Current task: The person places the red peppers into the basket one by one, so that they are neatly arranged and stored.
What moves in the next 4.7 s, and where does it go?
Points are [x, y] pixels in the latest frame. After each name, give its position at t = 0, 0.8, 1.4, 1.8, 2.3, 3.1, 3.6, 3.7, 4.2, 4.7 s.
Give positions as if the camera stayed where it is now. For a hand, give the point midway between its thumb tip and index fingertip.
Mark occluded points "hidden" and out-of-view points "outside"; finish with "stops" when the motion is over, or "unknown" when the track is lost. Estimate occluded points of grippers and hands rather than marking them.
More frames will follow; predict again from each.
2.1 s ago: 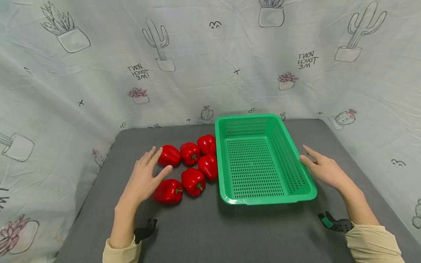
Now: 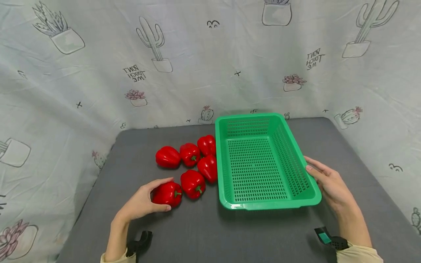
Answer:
red bell pepper: [168, 194] [162, 187] [164, 172] [174, 162] [211, 147] [252, 124] [262, 127] [262, 127] [267, 128] [267, 132]
left hand: [169, 194] [160, 185] [159, 172] [167, 161] [207, 145] [253, 118] [263, 120] [263, 120] [264, 123] [263, 129]

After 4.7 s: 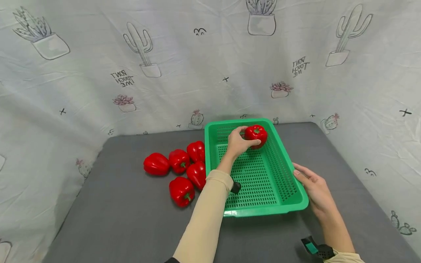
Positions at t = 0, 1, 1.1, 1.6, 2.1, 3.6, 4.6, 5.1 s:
red bell pepper: [256, 137] [257, 129] stops
red bell pepper: [182, 191] [182, 191] [182, 191] [182, 191] [182, 191] [182, 191] [200, 173] [201, 178]
left hand: [252, 134] [252, 127] [252, 128] [255, 127] [257, 129] [182, 177] [186, 184] [189, 186]
right hand: [291, 170] [292, 156] [292, 157] [292, 157] [290, 160] [293, 153] stops

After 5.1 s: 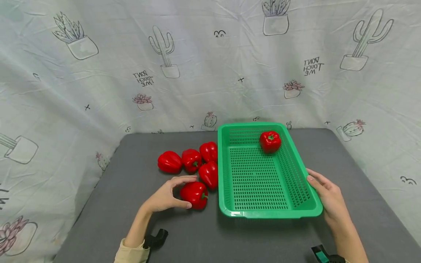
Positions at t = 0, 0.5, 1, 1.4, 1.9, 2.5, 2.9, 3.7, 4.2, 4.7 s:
red bell pepper: [194, 195] [194, 195] [191, 191] [188, 185] [186, 180] [186, 178] [186, 177] [191, 173] [211, 159] [239, 145]
left hand: [191, 193] [193, 195] [189, 189] [184, 184] [181, 178] [180, 177] [179, 177] [184, 172] [205, 158] [234, 141]

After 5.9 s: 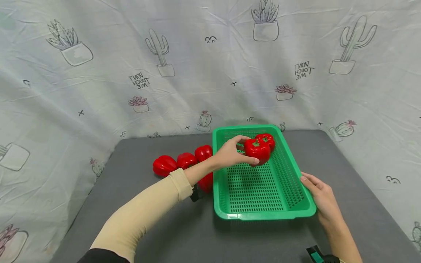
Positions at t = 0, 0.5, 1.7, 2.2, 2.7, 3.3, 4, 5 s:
red bell pepper: [257, 151] [273, 136] [273, 150] stops
left hand: [254, 150] [270, 135] [270, 150] [268, 151] [266, 154] [265, 156] [252, 139] [194, 148]
right hand: [298, 177] [300, 165] stops

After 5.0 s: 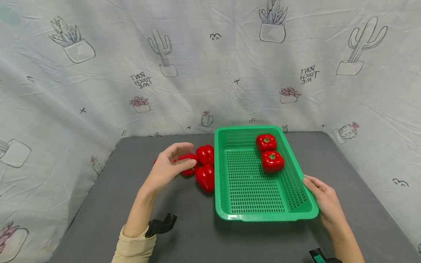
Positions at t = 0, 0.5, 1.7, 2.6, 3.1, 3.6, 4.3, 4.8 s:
red bell pepper: [167, 165] [167, 165] [167, 169] [162, 168] [157, 163] [155, 155] [169, 156] [182, 159]
left hand: [189, 154] [148, 160] [161, 169] [156, 166] [152, 159] [150, 151] [167, 153] [179, 155]

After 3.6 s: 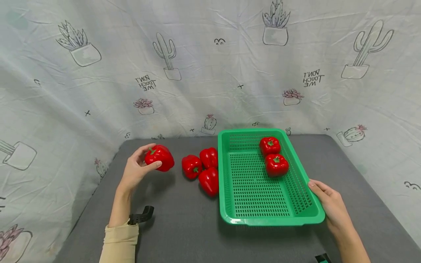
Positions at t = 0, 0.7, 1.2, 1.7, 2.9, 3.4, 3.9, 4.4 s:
red bell pepper: [159, 158] [174, 159] [187, 162] [193, 162] [204, 163] [235, 163] [255, 173] [268, 179]
left hand: [154, 154] [172, 156] [184, 158] [190, 159] [202, 160] [235, 161] [256, 171] [267, 177]

